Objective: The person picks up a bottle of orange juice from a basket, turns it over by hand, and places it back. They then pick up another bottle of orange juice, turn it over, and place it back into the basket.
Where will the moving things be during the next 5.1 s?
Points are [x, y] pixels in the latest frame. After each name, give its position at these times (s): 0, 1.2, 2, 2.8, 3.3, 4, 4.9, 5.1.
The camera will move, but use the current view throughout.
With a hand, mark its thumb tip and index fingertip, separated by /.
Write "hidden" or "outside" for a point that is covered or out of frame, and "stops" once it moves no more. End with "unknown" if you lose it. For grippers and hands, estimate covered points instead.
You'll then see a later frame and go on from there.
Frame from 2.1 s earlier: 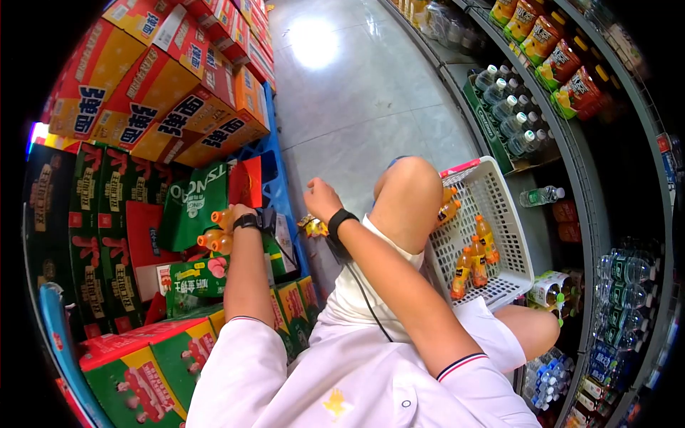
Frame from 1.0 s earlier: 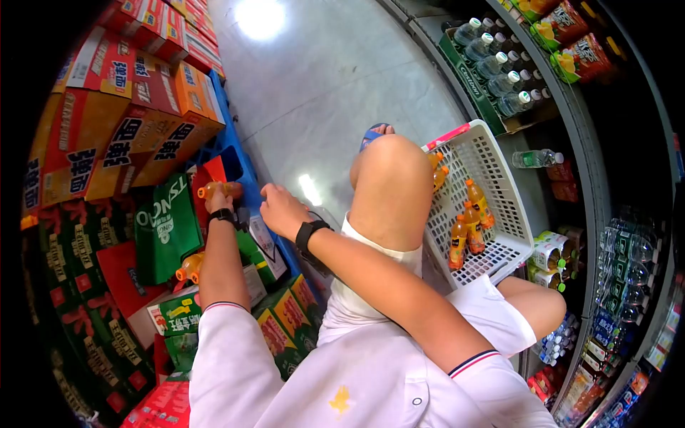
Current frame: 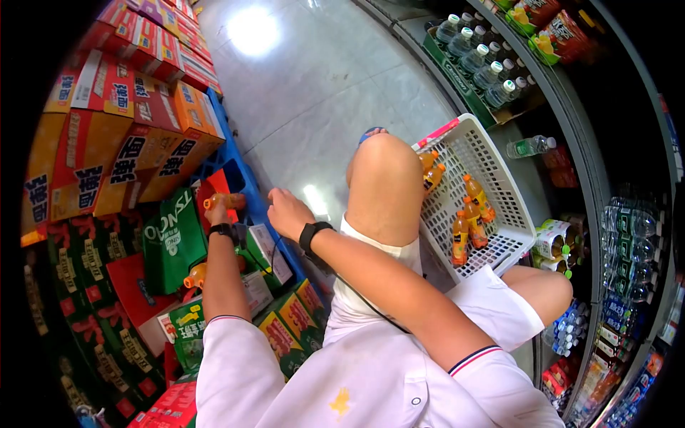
orange juice bottle: [226, 201] [247, 198] stops
orange juice bottle: [460, 238] [461, 241] [456, 234] [526, 176] [524, 181] [539, 197] [549, 209] [552, 209]
left hand: [222, 193]/[221, 194] [490, 210]/[485, 211] [492, 208]/[487, 205] [535, 156]/[538, 164] [531, 160]/[526, 160] [538, 172]/[541, 171] [528, 161]/[532, 175] [527, 163]/[530, 177]
right hand: [272, 206]/[274, 198] [471, 229]/[471, 230] [450, 222]/[456, 211] [550, 183]/[540, 175] [543, 182]/[536, 177] [565, 188]/[545, 177] [578, 192]/[548, 183] [584, 194]/[549, 185]

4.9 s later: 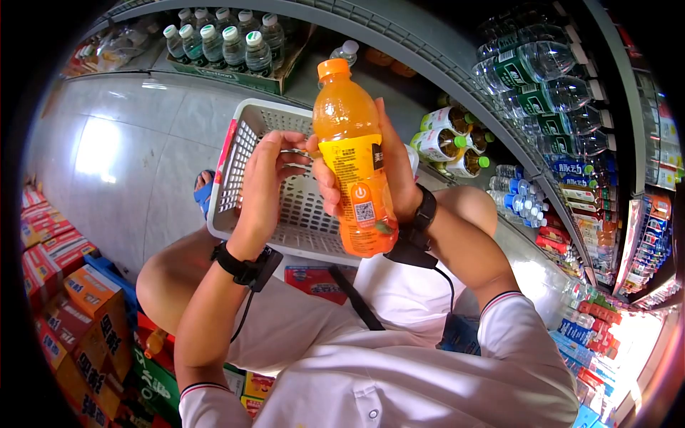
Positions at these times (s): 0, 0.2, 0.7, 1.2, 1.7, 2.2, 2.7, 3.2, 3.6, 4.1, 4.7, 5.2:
orange juice bottle: [354, 160] [355, 162] [357, 165] [357, 168] [348, 166] [349, 163] [329, 162] [337, 182] [335, 187] [313, 175] [317, 177] [324, 171]
left hand: [271, 136]/[302, 137] [274, 138]/[303, 140] [277, 137]/[306, 141] [280, 139]/[309, 145] [282, 139]/[307, 142] [292, 143]/[302, 138] [318, 162]/[304, 125] [308, 164]/[315, 140] [314, 168]/[325, 154] [295, 146]/[300, 138] [291, 143]/[308, 146] [275, 139]/[300, 140]
right hand: [385, 99]/[306, 146] [393, 97]/[306, 150] [389, 103]/[309, 153] [388, 106]/[312, 153] [376, 104]/[307, 157] [388, 105]/[306, 150] [351, 131]/[310, 133] [363, 120]/[297, 170] [359, 123]/[294, 173] [334, 136]/[303, 149] [325, 148]/[309, 156] [344, 134]/[307, 146]

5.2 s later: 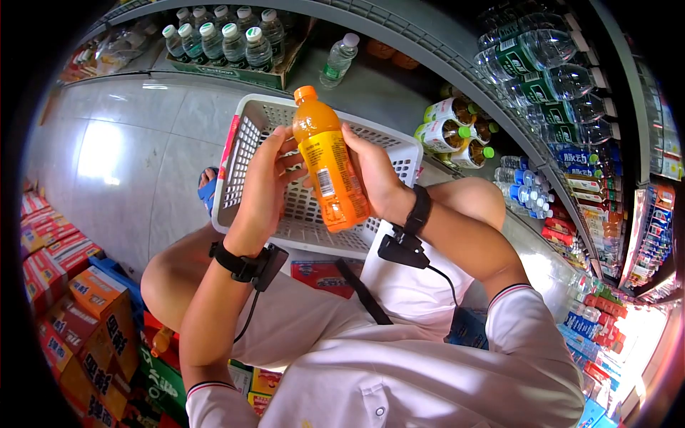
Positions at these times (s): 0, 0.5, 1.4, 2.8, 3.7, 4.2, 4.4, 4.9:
orange juice bottle: [329, 162] [328, 158] [324, 159] [322, 162] [316, 167] [318, 172] [319, 176] [321, 179]
left hand: [278, 130]/[303, 131] [292, 135]/[306, 127] [299, 145]/[310, 129] [302, 147]/[308, 129] [297, 143]/[308, 136] [294, 145]/[307, 142] [296, 148]/[308, 145] [299, 154]/[308, 151]
right hand: [348, 124]/[310, 137] [346, 123]/[313, 136] [336, 139]/[318, 144] [333, 142]/[317, 144] [323, 151]/[314, 146] [320, 149]/[314, 151] [322, 146]/[312, 155] [323, 143]/[308, 152]

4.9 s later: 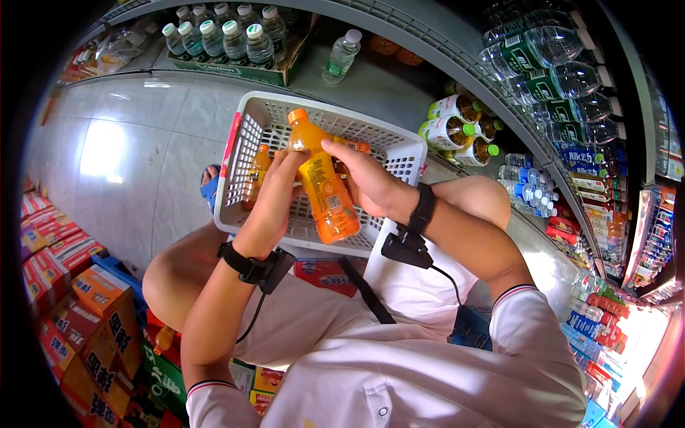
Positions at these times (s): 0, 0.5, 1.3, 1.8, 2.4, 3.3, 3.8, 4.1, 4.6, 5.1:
orange juice bottle: [323, 178] [322, 177] [319, 176] [319, 177] [317, 174] [310, 174] [308, 181] [306, 188] [307, 200] [309, 201]
left hand: [301, 152]/[310, 149] [301, 152]/[311, 150] [297, 150]/[308, 147] [297, 151]/[309, 147] [296, 150]/[308, 146] [298, 148]/[299, 142] [281, 146]/[299, 152] [282, 149]/[304, 155] [279, 163]/[307, 163] [284, 162]/[309, 166]
right hand: [325, 141]/[310, 150] [326, 143]/[307, 151] [321, 148]/[315, 158] [319, 151]/[316, 158] [315, 154]/[317, 153] [316, 149]/[316, 152] [317, 162]/[313, 159] [315, 170]/[313, 164] [315, 160]/[305, 160] [316, 163]/[309, 161]

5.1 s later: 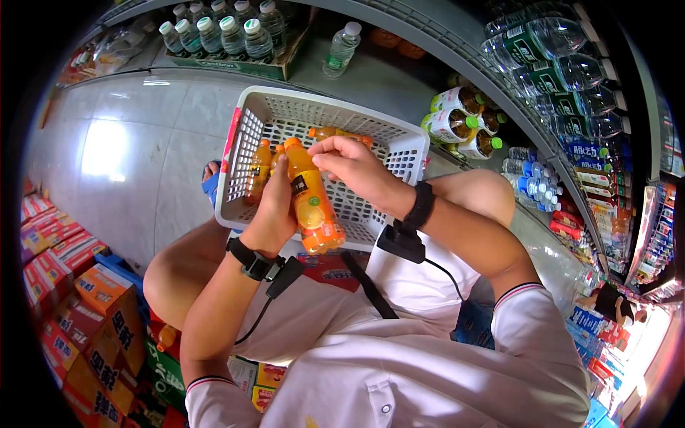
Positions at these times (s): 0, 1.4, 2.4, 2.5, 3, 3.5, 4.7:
orange juice bottle: [309, 195] [311, 188] [321, 178] [320, 177] stops
left hand: [283, 156]/[309, 159] [285, 147]/[309, 151] [283, 152]/[290, 156] [285, 152]/[290, 154] [297, 150]/[292, 151] [300, 148]/[291, 151] [291, 148]/[292, 151]
right hand: [315, 157]/[308, 154] [311, 164]/[310, 152] [311, 169]/[317, 139] [309, 168]/[318, 137] [311, 165]/[322, 132] [310, 163]/[320, 131] [309, 155]/[314, 143]

